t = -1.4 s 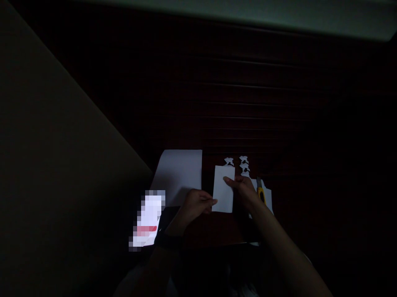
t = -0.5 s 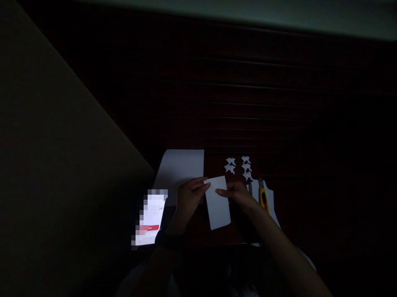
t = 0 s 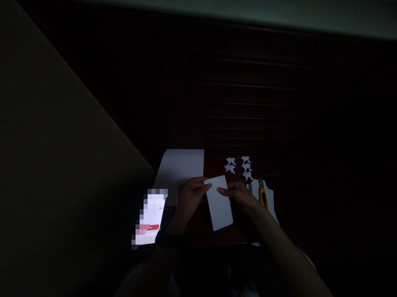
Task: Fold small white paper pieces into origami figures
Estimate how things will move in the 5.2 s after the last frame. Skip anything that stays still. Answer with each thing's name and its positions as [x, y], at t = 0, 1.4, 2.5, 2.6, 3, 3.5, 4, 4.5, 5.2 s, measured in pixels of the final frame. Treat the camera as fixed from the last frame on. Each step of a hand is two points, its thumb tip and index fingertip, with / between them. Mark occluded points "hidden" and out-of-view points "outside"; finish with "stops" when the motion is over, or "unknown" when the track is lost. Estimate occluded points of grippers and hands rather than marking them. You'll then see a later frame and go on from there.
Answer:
small white rectangular paper: [219, 202] [220, 193] [223, 187] [223, 187] [223, 187] [222, 186] [219, 185] [219, 185] [216, 192]
left hand: [211, 184]/[208, 179] [215, 190]/[214, 191] [220, 200]/[217, 202] [220, 200]/[217, 202] [220, 200]/[217, 202] [219, 198]/[216, 200] [218, 196]/[215, 199] [216, 197]/[213, 198] [210, 187]/[212, 188]
right hand: [220, 190]/[220, 193] [220, 196]/[217, 187] [222, 190]/[222, 182] [222, 190]/[222, 182] [222, 190]/[222, 183] [222, 188]/[221, 183] [224, 186]/[223, 190] stops

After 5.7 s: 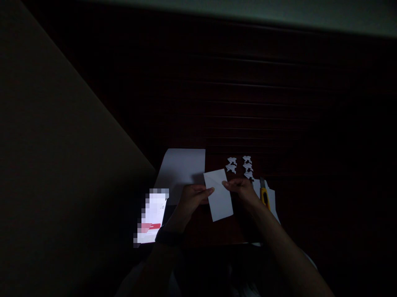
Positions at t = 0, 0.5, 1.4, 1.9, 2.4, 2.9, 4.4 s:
small white rectangular paper: [218, 195] [219, 200] [218, 208] [217, 208] [216, 205] [215, 199] [208, 194]
left hand: [214, 189]/[215, 190] [215, 190]/[216, 191] [215, 190]/[215, 192] [216, 191]/[215, 194] [214, 188]/[214, 191] [209, 184]/[209, 185] [210, 184]/[210, 183]

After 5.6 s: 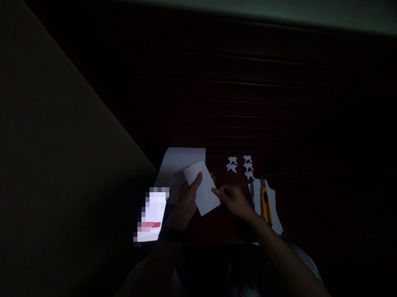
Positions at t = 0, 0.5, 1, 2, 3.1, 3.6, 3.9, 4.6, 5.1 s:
small white rectangular paper: [202, 188] [200, 186] [196, 184] [206, 191] [198, 188] [211, 202] [210, 209] [209, 199] [218, 184]
left hand: [203, 175]/[207, 172] [201, 173]/[205, 170] [195, 175]/[197, 173] [211, 184]/[208, 180] [201, 186]/[197, 180] [218, 205]/[216, 190] [218, 213]/[218, 197] [218, 200]/[216, 189] [218, 193]/[217, 188]
right hand: [216, 190]/[220, 199] [215, 191]/[218, 204] [224, 186]/[223, 191] [217, 189]/[213, 191] [223, 190]/[219, 194] [222, 201]/[221, 178] [226, 201]/[222, 180] [229, 186]/[228, 177] [226, 183]/[230, 189]

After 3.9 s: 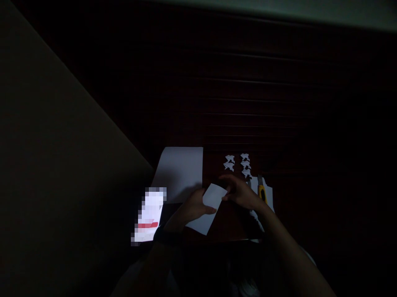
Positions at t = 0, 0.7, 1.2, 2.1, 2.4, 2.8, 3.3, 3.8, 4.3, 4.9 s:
small white rectangular paper: [208, 208] [207, 198] [216, 182] [222, 175] [222, 177] [214, 185] [213, 188] [215, 190] [215, 198] [216, 192]
left hand: [216, 212]/[216, 196] [216, 199]/[214, 188] [216, 192]/[215, 186] [217, 191]/[213, 196] [214, 188]/[213, 193] [207, 181]/[210, 182] [207, 182]/[213, 181] [208, 183]/[208, 178] [206, 182]/[206, 179] [208, 183]/[209, 181]
right hand: [224, 199]/[220, 179] [227, 184]/[225, 175] [224, 182]/[228, 187] [230, 175]/[231, 177] [231, 177]/[232, 179] [228, 181]/[224, 170] [226, 192]/[219, 183] [227, 193]/[225, 194] [227, 204]/[220, 199] [226, 193]/[224, 200]

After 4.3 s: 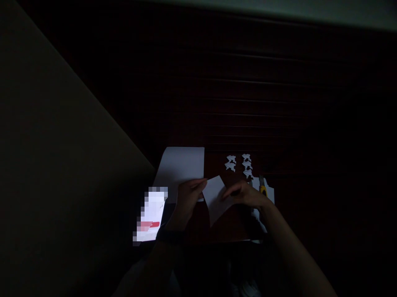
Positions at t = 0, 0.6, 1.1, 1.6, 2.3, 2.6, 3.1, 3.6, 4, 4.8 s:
small white rectangular paper: [216, 198] [218, 192] [218, 196] [218, 190] [218, 193] [220, 191] [218, 177] [222, 181] [222, 179] [218, 193]
left hand: [208, 182]/[208, 179] [209, 184]/[210, 181] [214, 184]/[214, 177] [213, 184]/[213, 179] [213, 184]/[212, 181] [208, 181]/[208, 179] [197, 178]/[195, 175] [211, 184]/[209, 180] [209, 183]/[210, 180] [213, 190]/[217, 186]
right hand: [228, 204]/[222, 199] [228, 194]/[226, 200] [221, 188]/[224, 196] [222, 178]/[221, 179] [223, 179]/[219, 179] [229, 176]/[223, 176] [244, 173]/[227, 170] [224, 180]/[228, 173] [223, 181]/[226, 173] [225, 190]/[219, 192]

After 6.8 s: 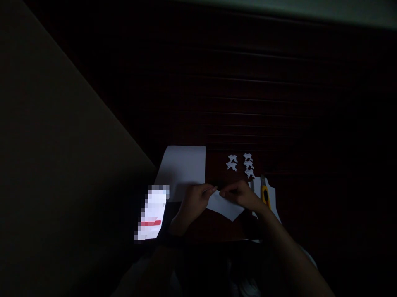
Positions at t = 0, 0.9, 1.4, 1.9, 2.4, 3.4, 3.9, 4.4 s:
small white rectangular paper: [225, 204] [212, 171] [220, 187] [219, 186] [224, 197] [223, 198] [223, 195] [219, 197]
right hand: [225, 194]/[220, 196] [228, 178]/[226, 173] [228, 185]/[231, 190] [227, 188]/[225, 190] [231, 190]/[225, 183] [229, 194]/[222, 190] [227, 188]/[221, 186] [229, 190]/[223, 190]

